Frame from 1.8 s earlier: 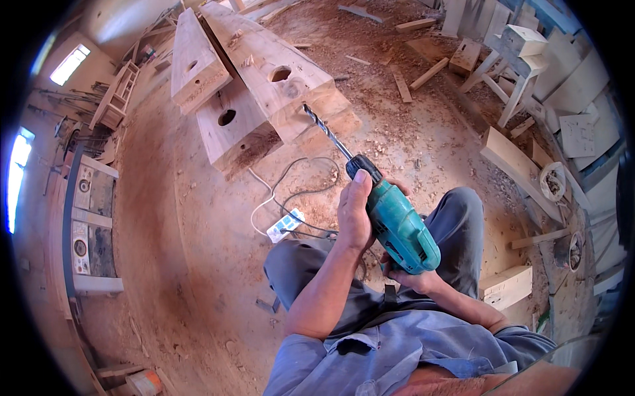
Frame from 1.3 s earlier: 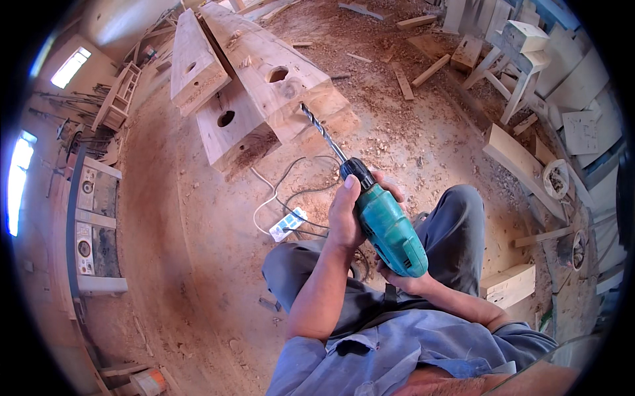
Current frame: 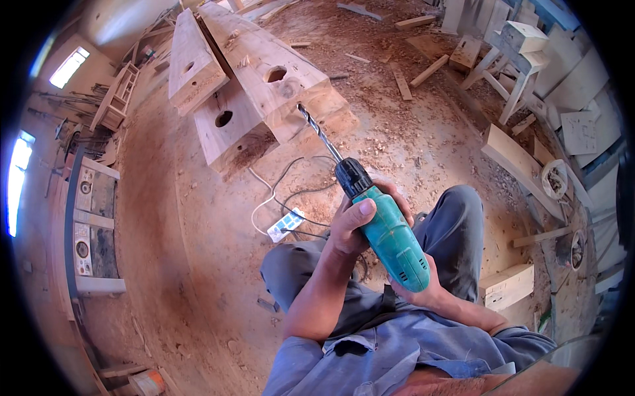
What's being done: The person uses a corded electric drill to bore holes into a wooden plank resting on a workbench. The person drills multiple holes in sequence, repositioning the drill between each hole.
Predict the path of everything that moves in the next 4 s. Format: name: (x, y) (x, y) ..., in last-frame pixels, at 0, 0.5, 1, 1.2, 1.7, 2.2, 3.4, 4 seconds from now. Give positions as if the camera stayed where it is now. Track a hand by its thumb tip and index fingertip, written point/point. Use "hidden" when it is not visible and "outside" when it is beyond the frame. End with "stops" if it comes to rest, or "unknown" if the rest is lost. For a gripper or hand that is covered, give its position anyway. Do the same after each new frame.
teal corded electric drill: (388, 230) (390, 232) (394, 230) (402, 229) (434, 212) (437, 201) (443, 193) (445, 191)
left hand: (359, 203)/(398, 189) (363, 202)/(404, 192) (359, 194)/(402, 176) (374, 197)/(405, 174) (407, 173)/(414, 155) (407, 168)/(408, 142) (410, 156)/(412, 138) (396, 144)/(425, 147)
right hand: (389, 276)/(391, 264) (394, 283)/(398, 270) (400, 283)/(404, 271) (407, 285)/(408, 265) (433, 266)/(436, 245) (444, 260)/(444, 218) (449, 255)/(447, 218) (451, 256)/(447, 215)

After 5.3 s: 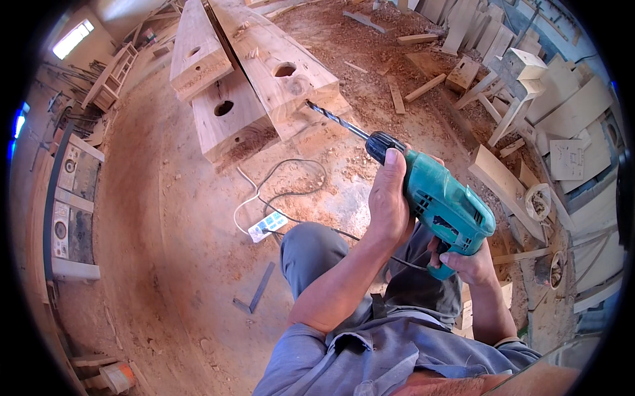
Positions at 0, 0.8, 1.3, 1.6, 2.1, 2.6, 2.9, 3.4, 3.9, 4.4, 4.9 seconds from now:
teal corded electric drill: (439, 198) (436, 199) (437, 199) (437, 198) (440, 194) (449, 189) (445, 198) (409, 226) (433, 209) (439, 202) (418, 218)
left hand: (387, 149)/(415, 149) (408, 154)/(413, 158) (406, 152)/(411, 157) (407, 152)/(411, 155) (413, 151)/(418, 154) (445, 162)/(442, 167) (436, 178)/(440, 164) (377, 217)/(422, 168) (422, 189)/(430, 181) (435, 172)/(433, 171) (407, 192)/(416, 189)
right hand: (443, 259)/(440, 222) (446, 262)/(427, 238) (446, 260)/(427, 237) (446, 259)/(428, 236) (448, 255)/(432, 230) (457, 256)/(445, 228) (449, 268)/(446, 239) (418, 288)/(420, 270) (431, 277)/(431, 247) (443, 267)/(436, 244) (407, 290)/(406, 263)

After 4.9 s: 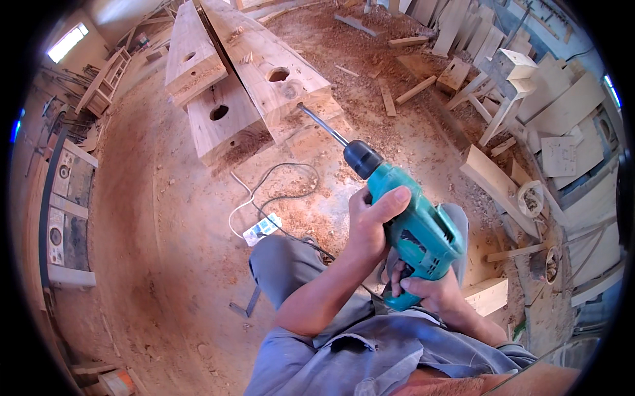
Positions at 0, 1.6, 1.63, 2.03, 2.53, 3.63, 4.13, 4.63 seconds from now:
teal corded electric drill: (411, 216) (402, 221) (401, 221) (393, 228) (385, 228) (397, 240) (399, 226) (399, 219)
left hand: (399, 190)/(408, 188) (397, 200)/(407, 190) (396, 201)/(406, 191) (386, 208)/(400, 201) (378, 213)/(393, 197) (390, 227)/(404, 196) (393, 210)/(401, 183) (392, 201)/(401, 177)
right hand: (402, 286)/(401, 260) (394, 288)/(392, 269) (391, 289)/(389, 270) (377, 293)/(378, 272) (368, 291)/(369, 275) (383, 294)/(387, 270) (392, 286)/(391, 259) (395, 282)/(393, 254)

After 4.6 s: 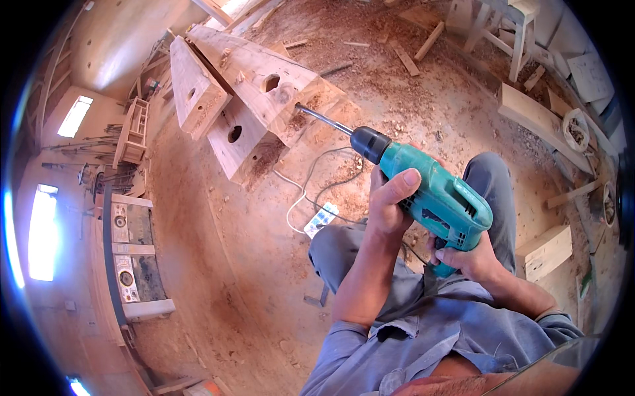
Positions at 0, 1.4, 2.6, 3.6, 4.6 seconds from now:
teal corded electric drill: (429, 190) (408, 205) (407, 200) (407, 198) (407, 195)
left hand: (410, 176)/(420, 146) (387, 187)/(411, 168) (386, 186)/(408, 171) (387, 185)/(407, 164) (385, 185)/(407, 165)
right hand: (439, 256)/(434, 226) (409, 271)/(407, 254) (409, 266)/(407, 247) (410, 262)/(408, 243) (409, 261)/(407, 245)

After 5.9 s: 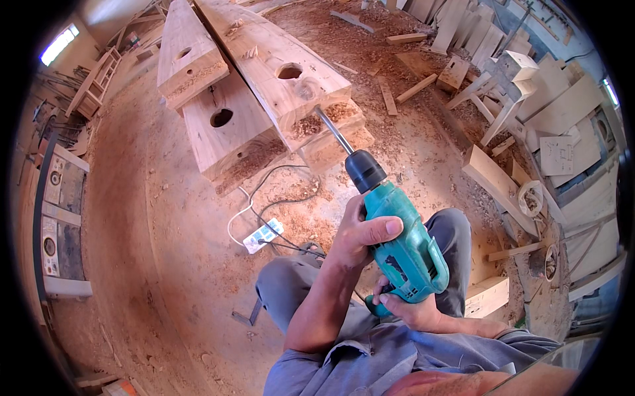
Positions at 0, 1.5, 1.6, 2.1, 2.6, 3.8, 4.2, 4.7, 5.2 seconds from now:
teal corded electric drill: (399, 236) (396, 231) (395, 230) (393, 229) (396, 228) (386, 226) (374, 215) (376, 219) (368, 211)
left hand: (398, 227)/(406, 197) (387, 219)/(401, 188) (385, 217)/(401, 187) (385, 215)/(397, 183) (386, 217)/(399, 185) (369, 212)/(392, 178) (355, 200)/(385, 170) (354, 200)/(382, 168) (348, 190)/(377, 165)
right hand: (382, 297)/(381, 283) (379, 293)/(380, 275) (379, 292)/(380, 274) (377, 291)/(378, 269) (378, 291)/(379, 275) (373, 281)/(377, 263) (368, 272)/(369, 260) (367, 272)/(366, 257) (364, 264)/(363, 255)

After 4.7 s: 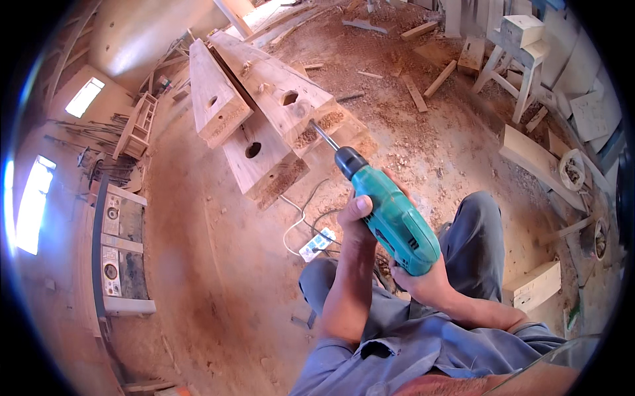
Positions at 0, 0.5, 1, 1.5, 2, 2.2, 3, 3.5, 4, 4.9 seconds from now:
teal corded electric drill: (390, 214) (383, 208) (373, 194) (370, 187) (370, 189) (386, 206) (478, 165) (501, 175) (491, 262) (453, 271)
thick wooden plank with a round hole: (276, 85) (276, 85) (276, 85) (276, 85) (276, 85) (276, 85) (279, 73) (303, 85) (313, 119) (313, 119)
left hand: (360, 199)/(389, 168) (354, 191)/(385, 166) (338, 178)/(375, 162) (326, 166)/(371, 162) (334, 167)/(371, 162) (355, 186)/(388, 179) (282, 89)/(278, 87) (304, 118)/(297, 100) (479, 261)/(471, 232) (443, 248)/(447, 227)
right hand: (391, 263)/(390, 250) (389, 256)/(388, 248) (386, 244)/(386, 240) (383, 235)/(384, 231) (384, 237)/(383, 233) (392, 257)/(391, 248) (475, 219)/(467, 188) (494, 227)/(488, 201) (472, 313)/(470, 283) (448, 319)/(447, 301)

